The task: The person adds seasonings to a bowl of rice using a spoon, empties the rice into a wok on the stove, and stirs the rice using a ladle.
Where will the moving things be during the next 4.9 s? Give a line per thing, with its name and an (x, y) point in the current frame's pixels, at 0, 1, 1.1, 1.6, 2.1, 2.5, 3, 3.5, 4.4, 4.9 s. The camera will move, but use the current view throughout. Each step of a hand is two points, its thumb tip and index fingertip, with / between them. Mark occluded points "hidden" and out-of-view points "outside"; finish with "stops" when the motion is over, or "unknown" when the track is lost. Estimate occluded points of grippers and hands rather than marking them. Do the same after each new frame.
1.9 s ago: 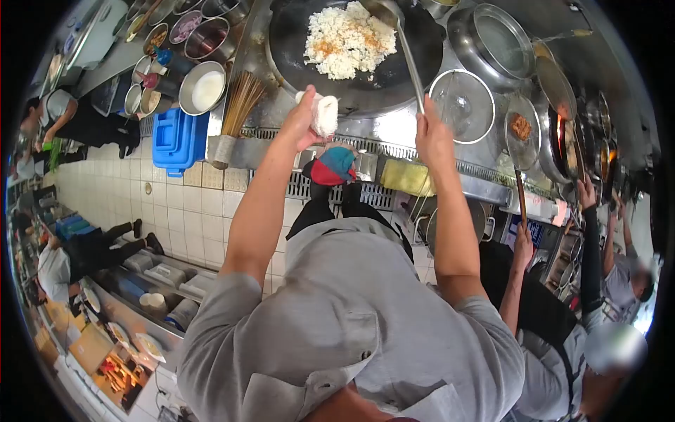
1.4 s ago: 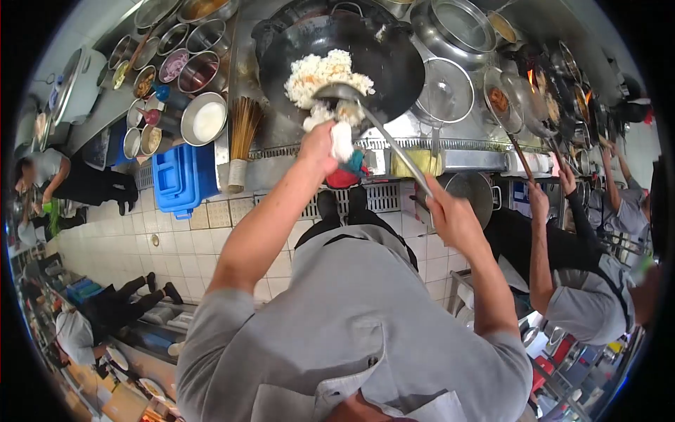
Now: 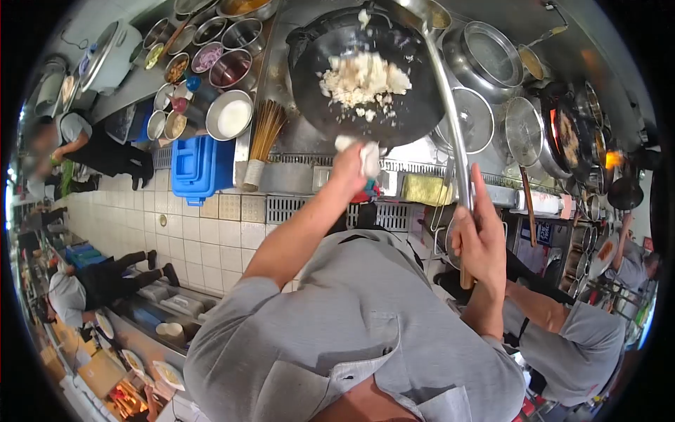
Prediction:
black wok: (367, 84) (363, 67) (363, 68) (363, 67) (366, 67) (373, 77) (369, 75) (365, 71) stops
long metal ladle: (454, 121) (403, 113) (391, 111) (415, 89) (383, 117) (410, 136) (401, 130) (426, 85) (369, 100) (406, 154)
folded white cloth: (367, 157) (366, 135) (366, 136) (365, 136) (365, 134) (360, 147) (367, 150) (367, 136) stops
left hand: (361, 144)/(368, 143) (363, 124)/(368, 125) (363, 124)/(368, 126) (364, 124)/(368, 126) (363, 118)/(368, 122) (358, 137)/(363, 138) (363, 139)/(370, 140) (362, 122)/(366, 122) (365, 122)/(371, 127) (365, 125)/(371, 127)
right hand: (459, 205)/(471, 166) (421, 164)/(422, 150) (409, 154)/(409, 143) (426, 124)/(427, 112) (417, 166)/(413, 140) (433, 184)/(434, 157) (426, 190)/(427, 165) (438, 123)/(441, 110) (396, 142)/(394, 122) (416, 218)/(423, 198)

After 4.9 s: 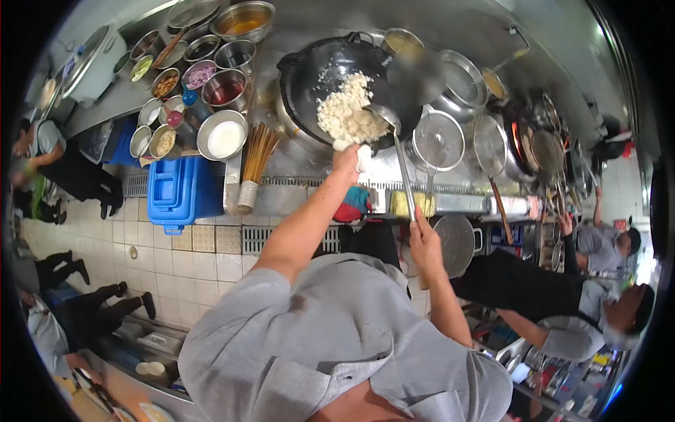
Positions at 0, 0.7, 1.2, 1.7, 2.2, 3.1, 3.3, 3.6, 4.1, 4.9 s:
black wok: (353, 93) (357, 109) (354, 104) stops
long metal ladle: (403, 169) (405, 172) (466, 114) (399, 118) (412, 141) (398, 129) (406, 123) (394, 119) (376, 124) (396, 118)
folded white cloth: (362, 156) (364, 168) (362, 165) (347, 243) (384, 235) stops
left hand: (359, 146)/(364, 148) (359, 156)/(365, 157) (356, 151)/(362, 151) (362, 245)/(354, 243) (379, 241)/(381, 234) (375, 241)/(382, 228) (375, 240)/(380, 232) (376, 236)/(381, 230) (377, 235)/(380, 229) (381, 240)/(380, 236)
right hand: (417, 224)/(420, 207) (433, 215)/(429, 195) (471, 187)/(475, 155) (414, 159)/(415, 144) (435, 181)/(430, 170) (419, 159)/(416, 147) (428, 162)/(425, 149) (417, 157)/(415, 141) (401, 143)/(398, 135) (421, 155)/(420, 140)

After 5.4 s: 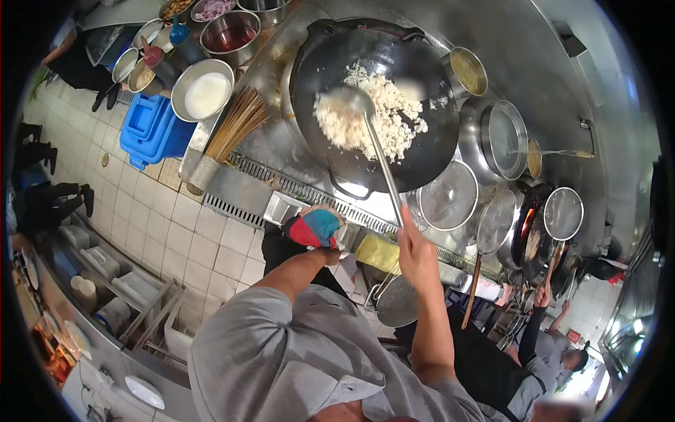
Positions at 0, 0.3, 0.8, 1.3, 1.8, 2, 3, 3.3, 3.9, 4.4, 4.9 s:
black wok: (376, 110) (376, 110) (376, 110) (376, 110) (376, 110) (376, 110) (377, 126) (355, 175) (376, 134) (383, 107) (383, 107)
long metal ladle: (385, 169) (400, 136) (424, 137) (396, 201) (404, 138) (390, 201) (413, 253) (413, 246) (478, 264) (419, 177) (439, 200)
folded white cloth: (343, 255) (344, 254) (345, 255) (342, 256) (288, 265) (287, 251) (343, 208) (313, 271) (348, 214) (269, 192) (249, 192)
left hand: (336, 261)/(339, 254) (337, 260)/(337, 257) (336, 259)/(339, 253) (336, 263)/(340, 256) (298, 271)/(290, 255) (276, 225)/(297, 234) (340, 194)/(351, 199) (321, 242)/(330, 240) (343, 195)/(354, 199) (289, 195)/(274, 184) (263, 194)/(243, 182)
right hand: (405, 228)/(409, 203) (407, 192)/(413, 168) (429, 187)/(434, 164) (408, 260)/(417, 236) (408, 184)/(413, 165) (415, 266)/(416, 242) (420, 310)/(429, 285) (412, 302)/(425, 280) (436, 346)/(464, 315) (411, 227)/(422, 205) (438, 250)/(438, 228)

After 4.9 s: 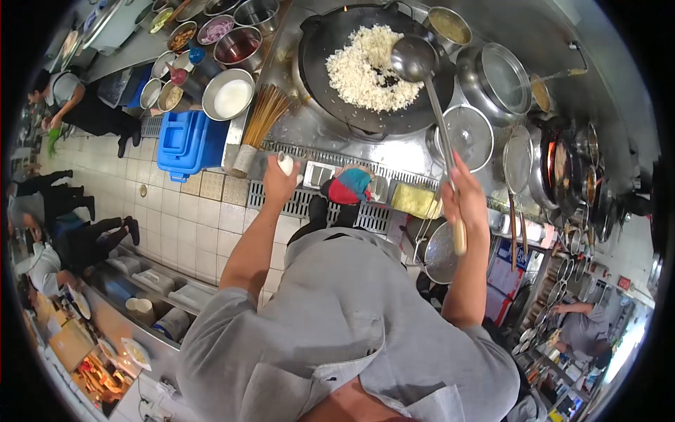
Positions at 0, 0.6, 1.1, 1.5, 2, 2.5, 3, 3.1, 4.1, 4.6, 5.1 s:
black wok: (378, 70) (378, 70) (378, 70) (378, 70) (379, 70) (378, 104) (382, 92) (385, 77) (377, 86) (378, 72) (378, 72)
long metal ladle: (440, 124) (403, 123) (383, 105) (391, 90) (434, 89) (423, 206) (417, 175) (415, 161) (452, 120) (394, 123) (403, 111)
folded white cloth: (286, 165) (287, 164) (286, 165) (281, 165) (362, 140) (364, 174) (372, 165) (373, 151) (368, 143) (278, 165) (280, 167)
left hand: (298, 163)/(279, 158) (297, 164)/(279, 159) (298, 164)/(280, 157) (296, 162)/(282, 158) (352, 112)/(366, 130) (363, 148)/(372, 149) (366, 148)/(375, 152) (369, 138)/(377, 142) (365, 125)/(371, 128) (292, 161)/(273, 157) (293, 165)/(275, 160)
right hand: (451, 165)/(449, 151) (419, 157)/(415, 148) (397, 151)/(401, 126) (401, 137)/(408, 111) (450, 143)/(447, 117) (445, 261)/(451, 231) (438, 236)/(440, 208) (432, 220)/(435, 192) (456, 167)/(458, 153) (409, 167)/(412, 149) (412, 152)/(415, 137)

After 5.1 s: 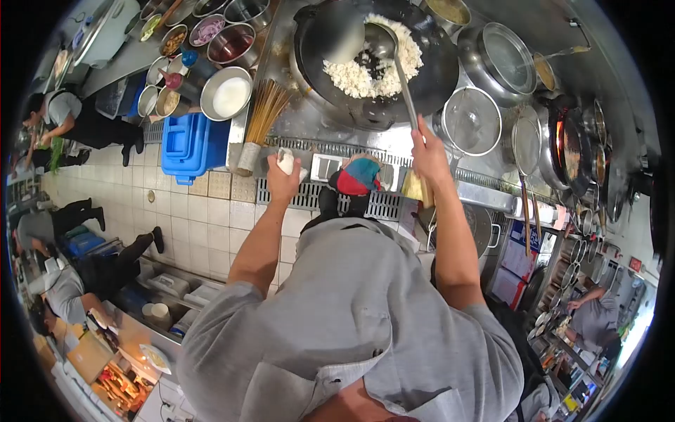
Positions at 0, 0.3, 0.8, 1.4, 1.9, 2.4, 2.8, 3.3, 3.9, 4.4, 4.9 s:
black wok: (378, 61) (378, 61) (378, 61) (378, 61) (378, 61) (378, 61) (378, 61) (378, 56) (382, 76) stops
long metal ladle: (407, 97) (408, 133) (414, 107) (442, 78) (391, 99) (383, 80) (417, 99) (420, 57) (430, 169) (421, 155) (424, 154)
folded white cloth: (286, 162) (286, 161) (286, 162) (286, 163) (287, 162) (287, 162) (330, 148) (373, 131) (373, 146) stops
left hand: (298, 159)/(280, 155) (298, 159)/(280, 155) (298, 160)/(280, 155) (297, 160)/(280, 155) (297, 161)/(281, 156) (297, 161)/(281, 155) (312, 124)/(337, 136) (371, 106)/(377, 119) (366, 134)/(373, 136) (371, 125)/(376, 129) (367, 128)/(374, 130)
right hand: (420, 138)/(422, 123) (432, 170)/(425, 158) (422, 149)/(426, 135) (441, 112)/(447, 99) (411, 153)/(414, 129) (404, 130)/(406, 108) (430, 152)/(436, 130) (432, 109)/(437, 90) (454, 224)/(456, 199) (447, 211)/(449, 185) (450, 213)/(452, 189)

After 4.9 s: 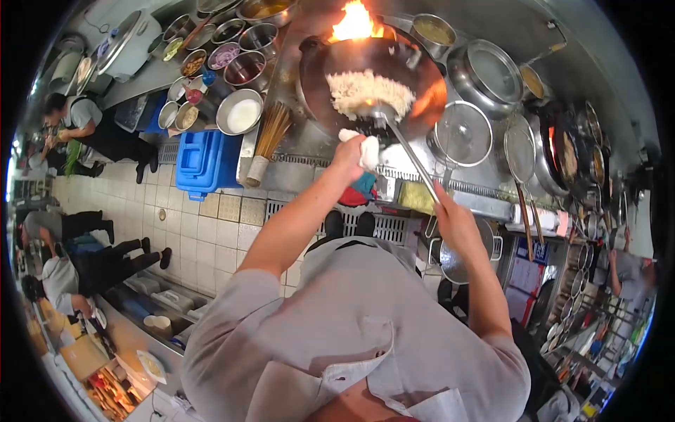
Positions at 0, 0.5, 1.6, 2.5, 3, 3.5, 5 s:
black wok: (373, 91) (374, 87) (364, 80) (364, 80) (364, 80) (364, 80) (374, 77)
long metal ladle: (409, 153) (438, 123) (413, 140) (412, 99) (394, 133) (420, 97) (438, 79)
folded white cloth: (367, 151) (371, 147) (390, 226) (392, 225) (394, 224) (392, 224) (369, 142)
left hand: (362, 139)/(368, 141) (363, 130)/(370, 131) (382, 228)/(387, 214) (383, 229)/(392, 217) (386, 225)/(393, 216) (385, 228)/(394, 215) (355, 118)/(371, 134)
right hand: (438, 206)/(438, 183) (435, 163)/(440, 149) (422, 169)/(425, 159) (422, 133)/(426, 121) (435, 172)/(424, 153) (426, 135)/(430, 124) (466, 118)/(455, 96)

